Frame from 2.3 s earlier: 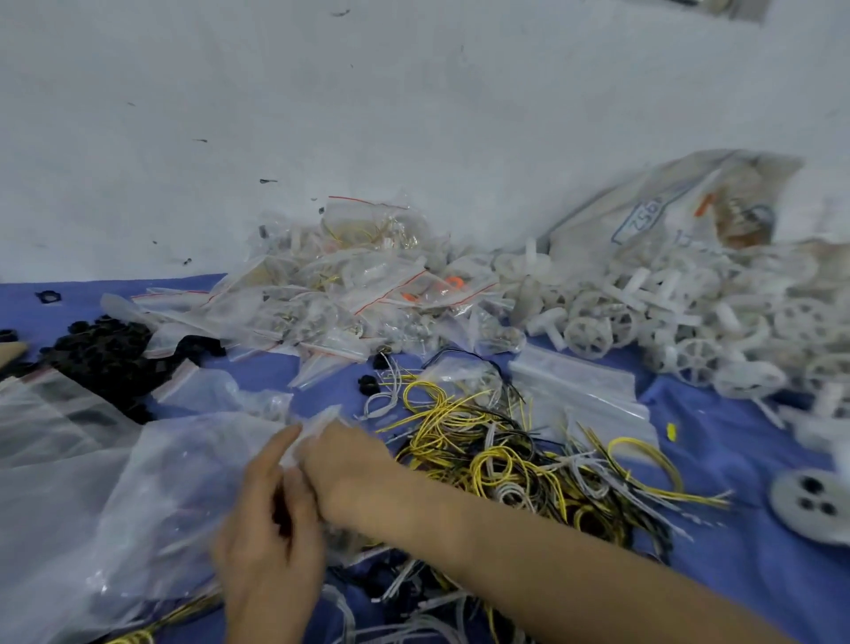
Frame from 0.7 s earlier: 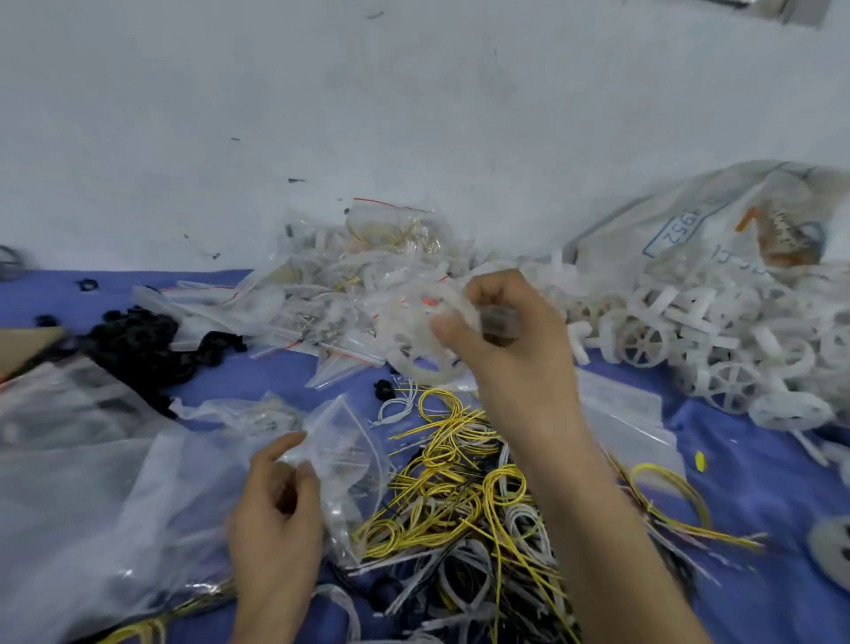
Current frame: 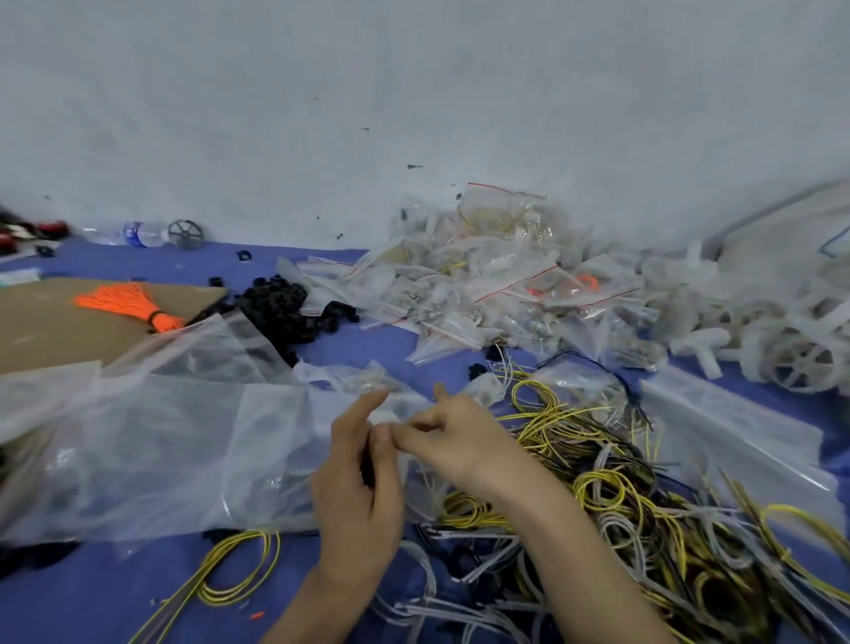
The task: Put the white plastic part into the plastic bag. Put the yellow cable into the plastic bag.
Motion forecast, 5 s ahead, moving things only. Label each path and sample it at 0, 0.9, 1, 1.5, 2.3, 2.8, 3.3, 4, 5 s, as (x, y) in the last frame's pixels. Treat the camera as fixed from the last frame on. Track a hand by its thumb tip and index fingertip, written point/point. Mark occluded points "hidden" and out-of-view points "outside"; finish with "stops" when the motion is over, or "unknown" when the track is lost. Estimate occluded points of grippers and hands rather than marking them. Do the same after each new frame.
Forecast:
clear zip bag: (305, 458) (358, 440) (356, 434) (310, 436) (306, 423) (351, 448) (358, 449) (365, 450) (489, 418)
white plastic spoked wheel: (414, 471) (406, 441) (404, 442) (410, 458) hidden hidden hidden hidden hidden
yellow cable: hidden hidden hidden hidden hidden (530, 461) (611, 382) (657, 418) hidden
left hand: (383, 423)/(389, 387) (356, 421)/(371, 390) (353, 417)/(361, 384) (377, 422)/(388, 388) (379, 428)/(382, 386) (380, 421)/(383, 389) (379, 417)/(385, 390) (381, 420)/(385, 387) (538, 292)/(537, 274)
right hand: (378, 436)/(427, 475) (407, 377)/(447, 427) (400, 390)/(443, 434) (414, 430)/(391, 435) (366, 432)/(374, 427) (509, 451)/(520, 441) (622, 355)/(593, 350) (683, 425)/(653, 423) (471, 406)/(470, 427)

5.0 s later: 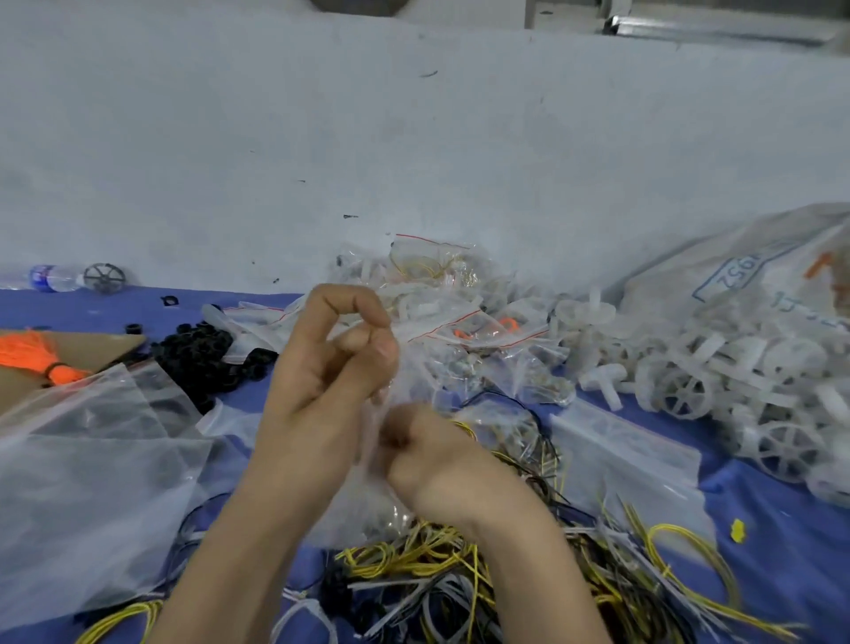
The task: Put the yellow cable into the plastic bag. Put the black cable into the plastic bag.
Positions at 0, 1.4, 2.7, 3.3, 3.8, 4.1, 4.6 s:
clear zip bag: (372, 465) (385, 481) (383, 483) (316, 428) (331, 457) (366, 483) (350, 485)
white plastic spoked wheel: hidden (367, 533) (370, 520) (307, 485) (321, 504) (350, 538) (340, 527)
yellow cable: hidden (381, 479) (393, 483) (308, 447) (332, 466) (358, 490) (343, 482)
left hand: (406, 347)/(393, 335) (341, 382)/(385, 357) (351, 375)/(419, 350) (240, 330)/(286, 311) (306, 327)/(337, 330) (355, 376)/(409, 365) (370, 378)/(367, 379)
right hand: (372, 452)/(362, 474) (613, 535)/(607, 529) (413, 427)/(398, 392) (463, 459)/(456, 450) (685, 354)/(658, 356) (607, 613)/(585, 604) (609, 642)/(596, 636)

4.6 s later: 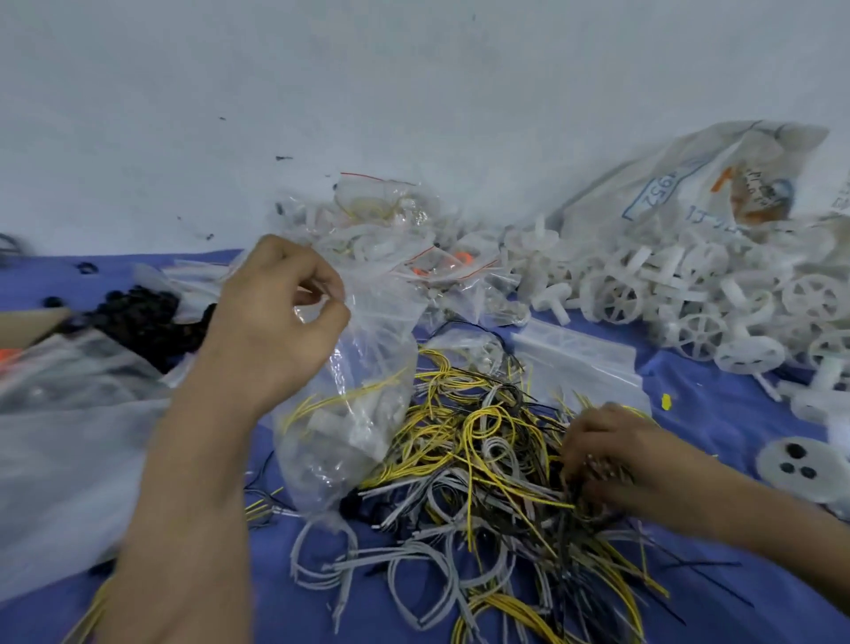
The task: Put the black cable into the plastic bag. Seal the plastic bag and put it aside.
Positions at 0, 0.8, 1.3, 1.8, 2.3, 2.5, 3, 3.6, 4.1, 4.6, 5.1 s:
clear zip bag: (345, 398) (321, 401) (349, 390) (371, 411) (409, 343) (418, 355) (418, 352) (420, 372) (430, 376) (430, 385) (423, 388)
white plastic spoked wheel: (343, 436) (311, 439) (343, 434) (376, 432) (400, 385) (400, 404) (402, 404) (403, 405) (413, 407) (412, 415) (403, 417)
yellow cable: (339, 397) (302, 394) (349, 394) (376, 385) (430, 354) (423, 365) (427, 361) (437, 375) (446, 377) (446, 384) (431, 383)
black cable: (584, 481) (568, 293) (506, 224) (400, 361) (432, 351) (439, 358) (433, 355) (442, 366) (457, 369) (454, 376) (439, 380)
left hand: (349, 300)/(347, 299) (325, 280)/(326, 288) (386, 306)/(392, 315) (390, 283)/(403, 293) (347, 255)/(345, 271) (373, 274)/(369, 272) (368, 286)/(392, 194) (408, 293)/(429, 211) (426, 303)/(449, 184) (434, 301)/(429, 309) (420, 303)/(413, 321)
right hand: (572, 487)/(564, 483) (594, 285)/(588, 295) (431, 255)/(422, 241) (404, 341)/(398, 341) (455, 306)/(481, 321) (493, 308)/(497, 305) (482, 293)/(478, 270) (413, 308)/(410, 306) (417, 312)/(417, 305) (431, 306)/(438, 304) (443, 297)/(446, 302)

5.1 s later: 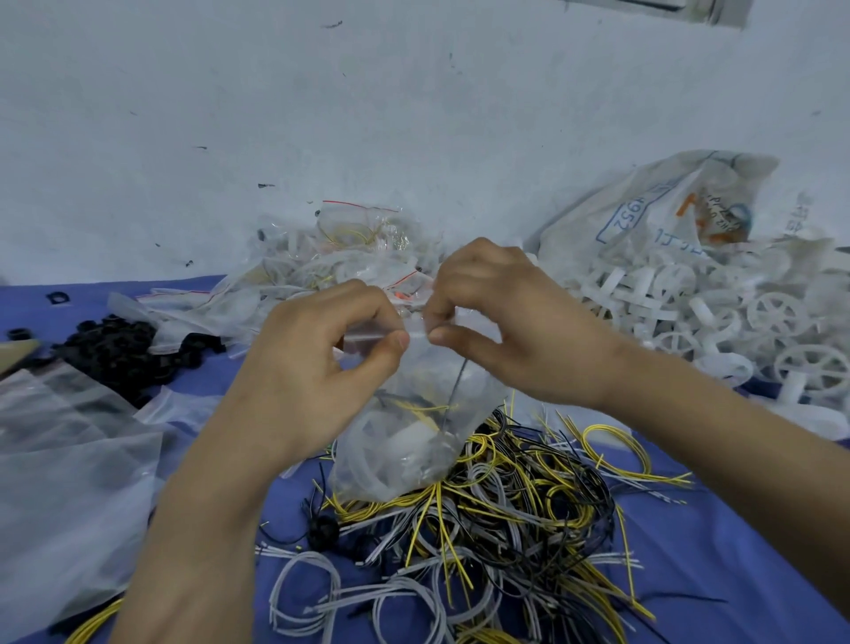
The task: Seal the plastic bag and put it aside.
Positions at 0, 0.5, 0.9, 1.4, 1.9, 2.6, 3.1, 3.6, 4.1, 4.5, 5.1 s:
clear zip bag: (412, 418) (397, 427) (399, 426) (398, 428) (398, 429) (394, 435) (402, 444) (400, 445) (400, 446) (398, 444) (400, 439)
white plastic spoked wheel: (392, 449) (381, 457) (380, 458) (380, 459) (378, 461) (370, 471) (380, 475) (376, 476) stops
yellow cable: (420, 413) (408, 420) (407, 422) (404, 422) (402, 425) (390, 438) (398, 442) (397, 443) (396, 445) stops
black cable: (428, 410) (419, 417) (418, 421) (418, 420) (416, 424) (411, 436) stops
left hand: (407, 334)/(401, 352) (417, 350)/(401, 361) (410, 357)/(403, 360) (406, 363)/(398, 369) (419, 362)/(397, 370) (404, 382)/(395, 392) (419, 393)/(410, 401) (429, 385)/(420, 393) (431, 390)/(426, 395) (421, 390)/(412, 399) (423, 386)/(408, 399)
right hand: (430, 327)/(432, 332) (422, 342)/(427, 346) (414, 348)/(410, 349) (417, 352)/(420, 356) (435, 351)/(443, 356) (455, 368)/(461, 363) (433, 376)/(435, 379) (421, 378)/(423, 374) (426, 381)/(435, 376) (437, 376)/(447, 374) (459, 367)/(483, 366)

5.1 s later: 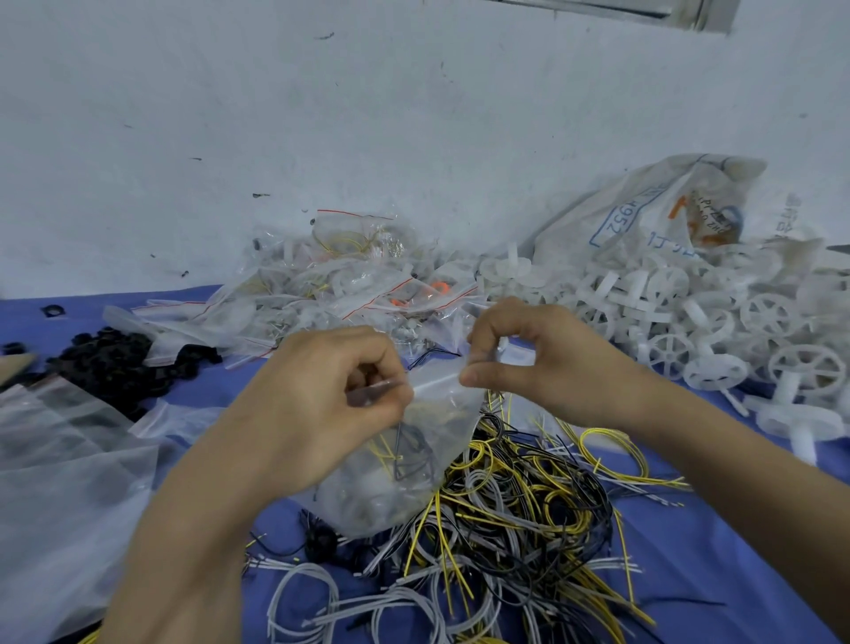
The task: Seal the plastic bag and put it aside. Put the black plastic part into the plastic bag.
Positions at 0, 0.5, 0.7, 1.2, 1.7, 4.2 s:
clear zip bag: (394, 449) (400, 443) (411, 450) (428, 445) (384, 380) (348, 223)
white plastic spoked wheel: (369, 491) (377, 487) (387, 488) (388, 480) (358, 413) hidden
yellow cable: (385, 455) (393, 448) (407, 453) (416, 449) hidden hidden
black cable: (409, 451) (414, 447) (426, 445) (434, 441) hidden hidden
left hand: (417, 395)/(402, 409) (399, 385)/(376, 407) (432, 380)/(405, 407) (386, 366)/(340, 397) (217, 391)/(218, 424) unknown
right hand: (452, 376)/(476, 374) (465, 363)/(510, 372) (434, 379)/(439, 377) (477, 398)/(497, 408) (379, 315)/(373, 322) unknown

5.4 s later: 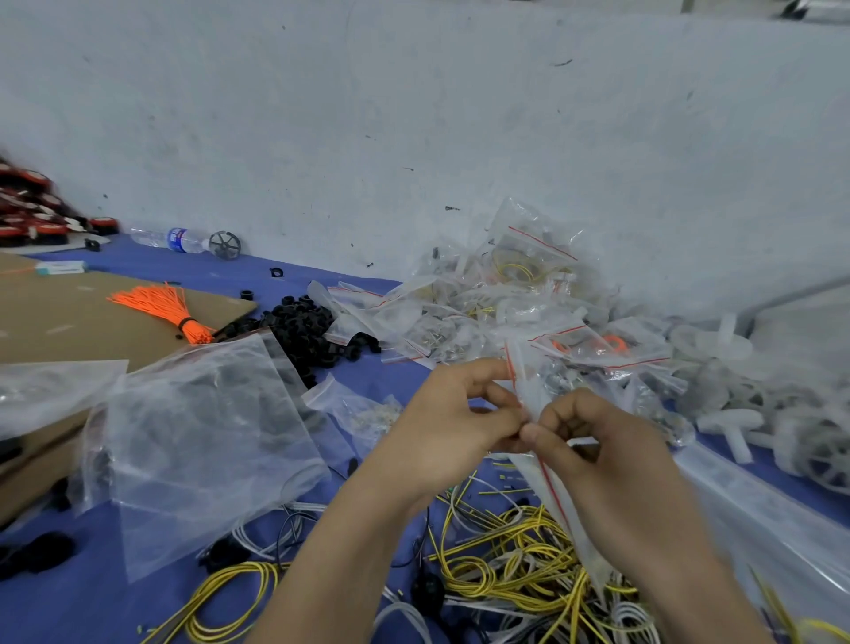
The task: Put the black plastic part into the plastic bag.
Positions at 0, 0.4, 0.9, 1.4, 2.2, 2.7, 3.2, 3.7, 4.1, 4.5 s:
clear zip bag with red stripe: (558, 465) (560, 463) (556, 514) (558, 543) (727, 546) (695, 558) (650, 565) (621, 559) (662, 583) (635, 573)
small black plastic part: hidden hidden hidden hidden (522, 459) (522, 434) (503, 444) (639, 467) (637, 519) (616, 519)
small clear bag of metal parts: (361, 416) (361, 416) (361, 416) (361, 416) (361, 416) (361, 416) (361, 416) (361, 416) (361, 416) (417, 421)
left hand: (523, 413)/(548, 380) (490, 403)/(495, 374) (319, 380)/(331, 379) (359, 339)/(364, 319) (498, 481)/(504, 451) (522, 435)/(524, 422) (491, 429)/(493, 433) (621, 455)/(614, 451) (437, 408)/(416, 369) (376, 384)/(376, 388)
right hand: (520, 426)/(535, 447) (596, 406)/(617, 418) (527, 469)/(492, 377) (534, 489)/(506, 425) (761, 495)/(751, 442) (700, 492)/(684, 436) (634, 498)/(612, 439) (629, 486)/(603, 418) (639, 475)/(602, 408) (614, 478)/(583, 408)

